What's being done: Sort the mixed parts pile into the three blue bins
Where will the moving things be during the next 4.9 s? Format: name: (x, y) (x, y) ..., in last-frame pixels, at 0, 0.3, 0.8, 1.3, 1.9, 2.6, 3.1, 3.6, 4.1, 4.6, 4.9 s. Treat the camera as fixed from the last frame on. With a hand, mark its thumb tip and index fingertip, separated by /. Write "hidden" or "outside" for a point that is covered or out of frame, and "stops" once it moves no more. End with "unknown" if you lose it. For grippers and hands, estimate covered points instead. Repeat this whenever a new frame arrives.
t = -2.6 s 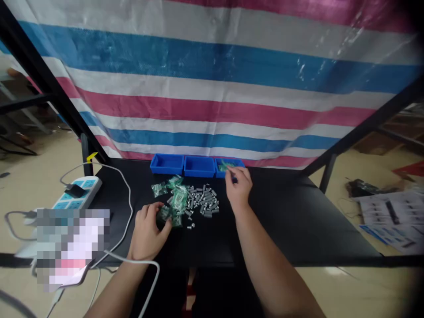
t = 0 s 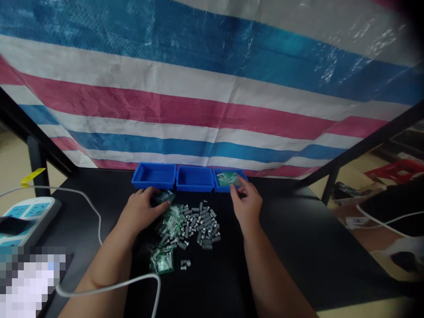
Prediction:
green parts packet: (164, 197) (167, 199) (191, 208) (237, 181) (228, 180) hidden hidden hidden hidden hidden hidden
green parts packet: (173, 216) (173, 216) (171, 210) (169, 203) (182, 202) (230, 180) (226, 179) (228, 179) (228, 179) hidden hidden
green parts packet: hidden hidden hidden hidden hidden (168, 200) (162, 196) (171, 195) (194, 207) (225, 179) (225, 178)
left hand: (168, 201)/(159, 194) (169, 203)/(167, 196) (191, 210)/(193, 204) (174, 202)/(170, 196) (179, 194)/(175, 197) (169, 201)/(160, 193) (167, 200)/(164, 191) (174, 198)/(171, 188) (195, 211)/(194, 201) (177, 202)/(183, 196) (175, 203)/(183, 200)
right hand: (234, 186)/(238, 177) (226, 189)/(228, 182) (199, 209)/(195, 208) (238, 182)/(239, 179) (203, 204)/(201, 188) (242, 185)/(237, 180) (226, 187)/(227, 179) (218, 187)/(217, 180) (203, 209)/(197, 205) (229, 186)/(222, 178) (221, 184)/(219, 177)

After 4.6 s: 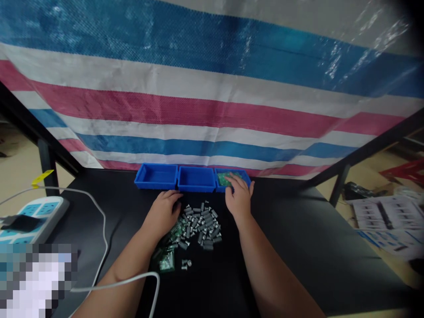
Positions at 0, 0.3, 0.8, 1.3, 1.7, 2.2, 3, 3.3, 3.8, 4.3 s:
green parts packet: (176, 231) (176, 231) (176, 231) (176, 231) (176, 231) (176, 231) (178, 216) (238, 180) (231, 179) (240, 186)
green parts packet: hidden hidden hidden hidden hidden (150, 250) (150, 250) (150, 250) (153, 244) (137, 248)
left hand: (178, 202)/(185, 196) (177, 202)/(185, 200) (176, 202)/(184, 200) (187, 202)/(192, 200) (194, 206)/(196, 204) (177, 200)/(181, 198) (161, 212)/(164, 207) (164, 234)/(161, 219) (156, 248)/(152, 230) (147, 243)/(141, 229)
right hand: (231, 186)/(224, 178) (223, 184)/(221, 177) (218, 185)/(218, 180) (203, 206)/(198, 196) (199, 209)/(197, 206) (194, 219)/(193, 212) (190, 216)/(181, 212) (245, 184)/(243, 176) (237, 184)/(239, 176) (216, 209)/(210, 202)

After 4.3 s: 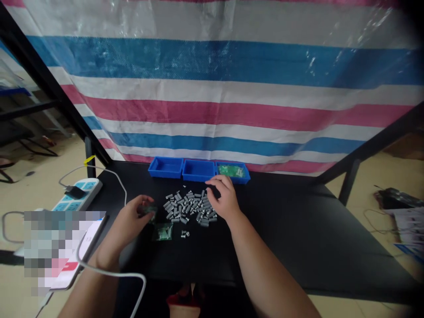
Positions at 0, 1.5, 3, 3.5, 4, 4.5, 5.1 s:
green parts packet: (148, 210) (230, 169) hidden hidden hidden hidden hidden
green parts packet: (162, 231) (167, 233) (237, 170) (231, 171) stops
left hand: (156, 211)/(152, 202) (163, 240)/(168, 235) (181, 183)/(182, 180) (182, 188)/(188, 184) (182, 187)/(185, 187) stops
right hand: (210, 189)/(205, 183) (238, 171)/(235, 169) (244, 172)/(242, 169) (250, 176)/(246, 173) (240, 172)/(240, 172) (238, 174)/(239, 174) (241, 174)/(242, 175)

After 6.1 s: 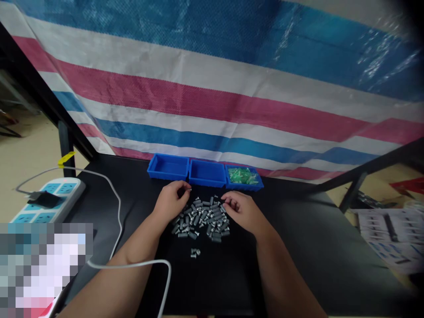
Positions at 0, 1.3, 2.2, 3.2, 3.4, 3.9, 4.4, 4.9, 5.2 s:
small silver screw: hidden hidden (214, 195) (222, 174) (211, 175) (211, 175) hidden hidden hidden
left hand: (189, 191)/(191, 189) (192, 198)/(196, 198) (192, 196)/(195, 195) (191, 199)/(194, 197) (186, 200)/(190, 194) (177, 198)/(185, 192) (174, 200)/(184, 194) (181, 197)/(187, 196) (182, 195)/(185, 194)
right hand: (225, 206)/(221, 202) (218, 201)/(215, 192) (217, 196)/(213, 195) (223, 176)/(223, 173) (218, 175)/(217, 171) (200, 198)/(193, 197) (200, 198)/(197, 198) (196, 200)/(193, 198) (200, 198)/(196, 196)

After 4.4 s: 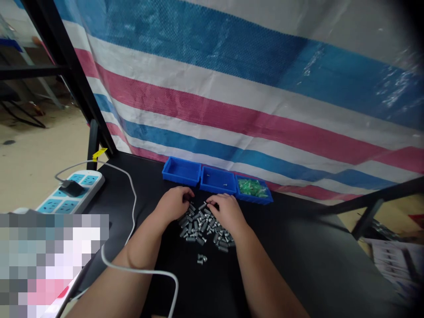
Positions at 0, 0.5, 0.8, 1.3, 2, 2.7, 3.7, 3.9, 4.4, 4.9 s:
small silver screw: hidden hidden hidden hidden hidden (223, 206) (223, 182) hidden hidden hidden
left hand: (184, 203)/(194, 198) (191, 201)/(196, 201) (192, 198)/(195, 199) (191, 198)/(194, 198) (192, 196)/(193, 196) (193, 194)/(195, 194) (200, 192)/(200, 191) (194, 191)/(195, 190) stops
right hand: (209, 204)/(206, 203) (206, 206)/(203, 203) (209, 204)/(205, 201) (209, 197)/(204, 192) (220, 192)/(217, 190) (226, 209)/(220, 206) (224, 185)/(225, 183) (226, 186)/(229, 180) (203, 221)/(202, 219) (203, 220)/(199, 216)

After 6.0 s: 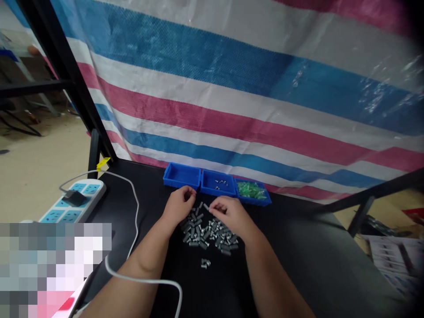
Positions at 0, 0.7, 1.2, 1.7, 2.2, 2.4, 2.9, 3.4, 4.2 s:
small silver screw: hidden hidden hidden (234, 228) (230, 186) (229, 184) hidden hidden hidden
left hand: (194, 195)/(195, 195) (193, 196)/(195, 195) (188, 196)/(190, 195) (179, 227)/(181, 225) (181, 220)/(181, 219) stops
right hand: (212, 209)/(211, 210) (237, 217)/(236, 216) (243, 242)/(233, 232) (237, 235)/(234, 235) (231, 190)/(230, 188) (231, 188)/(229, 184) (234, 227)/(227, 226) (231, 210)/(226, 206) (232, 226)/(229, 227)

